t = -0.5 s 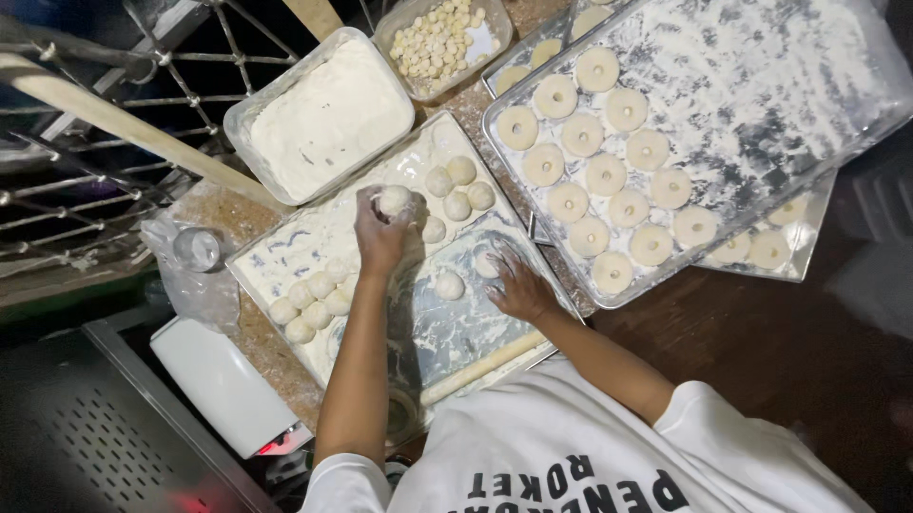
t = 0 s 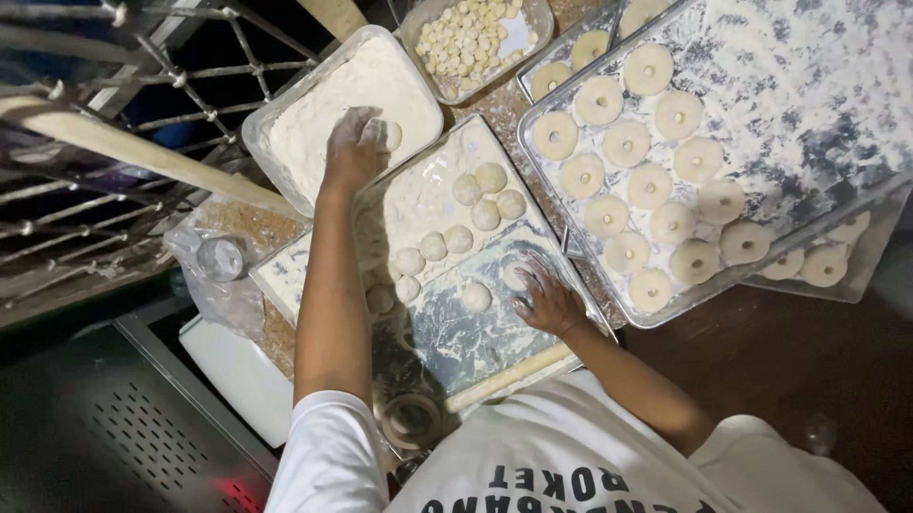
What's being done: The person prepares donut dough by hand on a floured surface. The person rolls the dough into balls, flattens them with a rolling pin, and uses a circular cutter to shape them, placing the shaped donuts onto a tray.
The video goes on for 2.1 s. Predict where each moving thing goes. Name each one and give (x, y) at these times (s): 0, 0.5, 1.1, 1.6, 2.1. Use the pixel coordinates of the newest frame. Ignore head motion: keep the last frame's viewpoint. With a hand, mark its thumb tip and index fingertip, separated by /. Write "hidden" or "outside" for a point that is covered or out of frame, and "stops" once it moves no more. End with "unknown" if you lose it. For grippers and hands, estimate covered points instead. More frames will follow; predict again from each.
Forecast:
round dough ball: (387, 135) (407, 103) (409, 319) (431, 322) (417, 315)
left hand: (391, 128)/(388, 119) (420, 119)/(413, 89) (419, 311)/(405, 307) (439, 322)/(428, 321) (428, 331)/(419, 309)

